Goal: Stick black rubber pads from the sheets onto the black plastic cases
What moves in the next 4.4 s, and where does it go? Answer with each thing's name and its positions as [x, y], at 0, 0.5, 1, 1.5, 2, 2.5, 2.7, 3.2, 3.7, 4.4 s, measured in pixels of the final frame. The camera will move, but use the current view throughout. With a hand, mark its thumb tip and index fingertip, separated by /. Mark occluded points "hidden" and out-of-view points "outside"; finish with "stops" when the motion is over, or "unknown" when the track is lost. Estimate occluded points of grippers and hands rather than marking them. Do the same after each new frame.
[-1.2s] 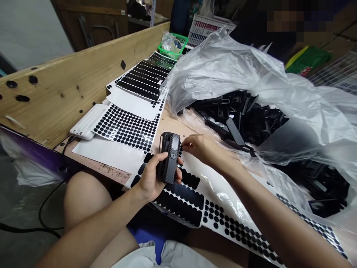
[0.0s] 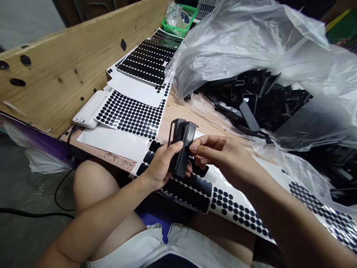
stack of black plastic cases: [181, 148] [182, 149] [186, 149] [187, 150] [188, 156] [187, 157] [188, 157] [185, 158] [186, 159] [179, 146]
black plastic case: [249, 117] [249, 117] [249, 117] [249, 117] [249, 117] [249, 117] [249, 117] [249, 117] [249, 117] [249, 108]
oblong black rubber pad: hidden hidden hidden [208, 175] [210, 139] [207, 139] [208, 139] [206, 138] [204, 137] hidden
left hand: [185, 139]/[191, 154] [185, 140]/[191, 153] [191, 143]/[197, 159] [192, 143]/[197, 157] [192, 149]/[196, 157] [192, 148]/[194, 156] [192, 148]/[194, 156] [191, 148]/[193, 154] [199, 155]/[194, 153] [189, 139]/[187, 143]
right hand: [188, 147]/[191, 151] [182, 152]/[192, 155] [206, 157]/[209, 160] [214, 169]/[214, 171] [213, 139]/[209, 144] [208, 140]/[207, 144] [206, 141]/[206, 144] [205, 143]/[205, 142] [205, 143]/[204, 142] [243, 116]/[252, 110]

